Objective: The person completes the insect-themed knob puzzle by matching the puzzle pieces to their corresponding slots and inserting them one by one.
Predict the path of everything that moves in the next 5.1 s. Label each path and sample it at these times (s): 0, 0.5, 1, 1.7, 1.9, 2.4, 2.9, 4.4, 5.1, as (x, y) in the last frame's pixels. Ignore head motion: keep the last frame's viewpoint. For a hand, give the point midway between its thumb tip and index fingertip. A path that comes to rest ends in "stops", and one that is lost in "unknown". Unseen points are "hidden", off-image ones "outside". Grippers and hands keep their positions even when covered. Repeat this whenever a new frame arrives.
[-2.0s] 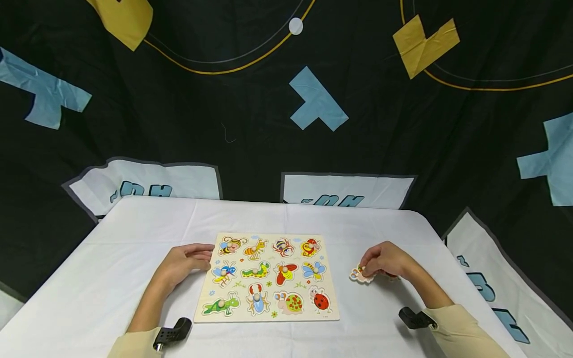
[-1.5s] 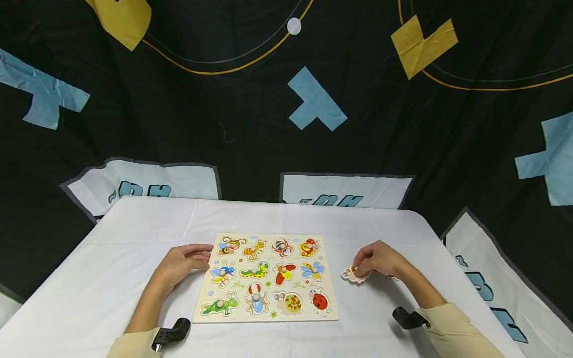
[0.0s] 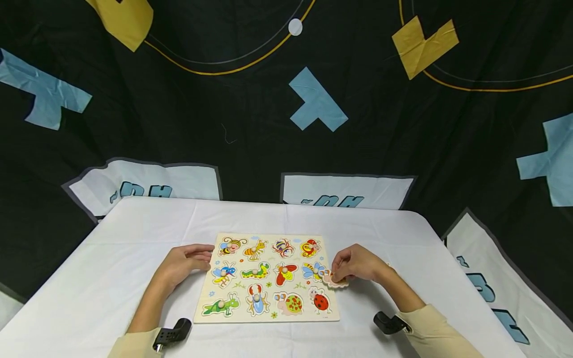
snail puzzle piece: (335, 279) (332, 280) (320, 284) (310, 290) (307, 292) (298, 297) (292, 300) (289, 305) (289, 305)
right hand: (326, 275) (324, 277) (312, 280) (302, 286) (299, 287) (291, 292) (285, 295) (282, 301) (282, 301)

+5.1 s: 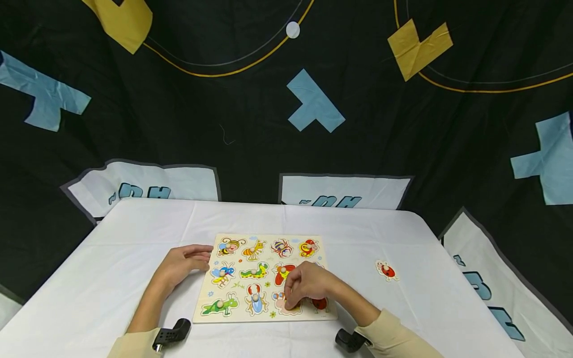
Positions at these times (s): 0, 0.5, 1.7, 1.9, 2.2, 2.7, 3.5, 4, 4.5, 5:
right hand: (280, 301) (281, 301) (282, 298) (285, 294) (292, 287) (305, 279) (326, 267) (339, 259) (353, 255) (365, 255)

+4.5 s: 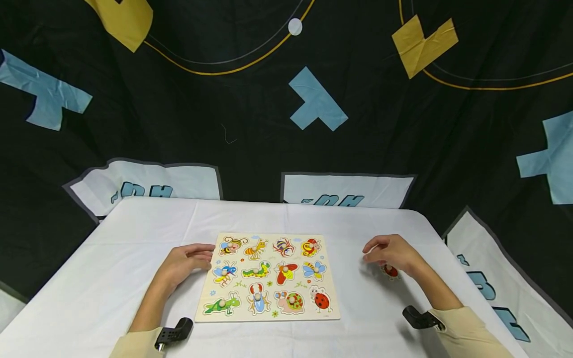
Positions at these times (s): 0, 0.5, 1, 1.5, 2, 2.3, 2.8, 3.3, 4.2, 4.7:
red ladybug puzzle piece: (390, 271) (390, 271) (390, 271) (389, 270) (389, 269) (389, 270) (389, 269) (388, 271) (370, 272) (357, 276)
right hand: (356, 255) (368, 255) (377, 259) (378, 266) (378, 269) (378, 269) (378, 269) (377, 269) (358, 269) (347, 273)

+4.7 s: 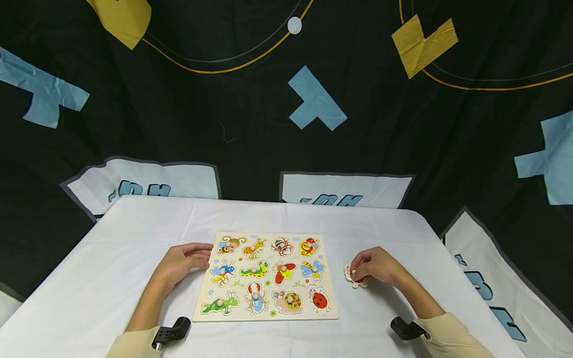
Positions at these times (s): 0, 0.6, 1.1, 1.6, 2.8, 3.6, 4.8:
red ladybug puzzle piece: (355, 275) (346, 280) (338, 285) (329, 291) (318, 298) stops
right hand: (345, 273) (335, 277) (326, 282) (319, 286) (309, 295) stops

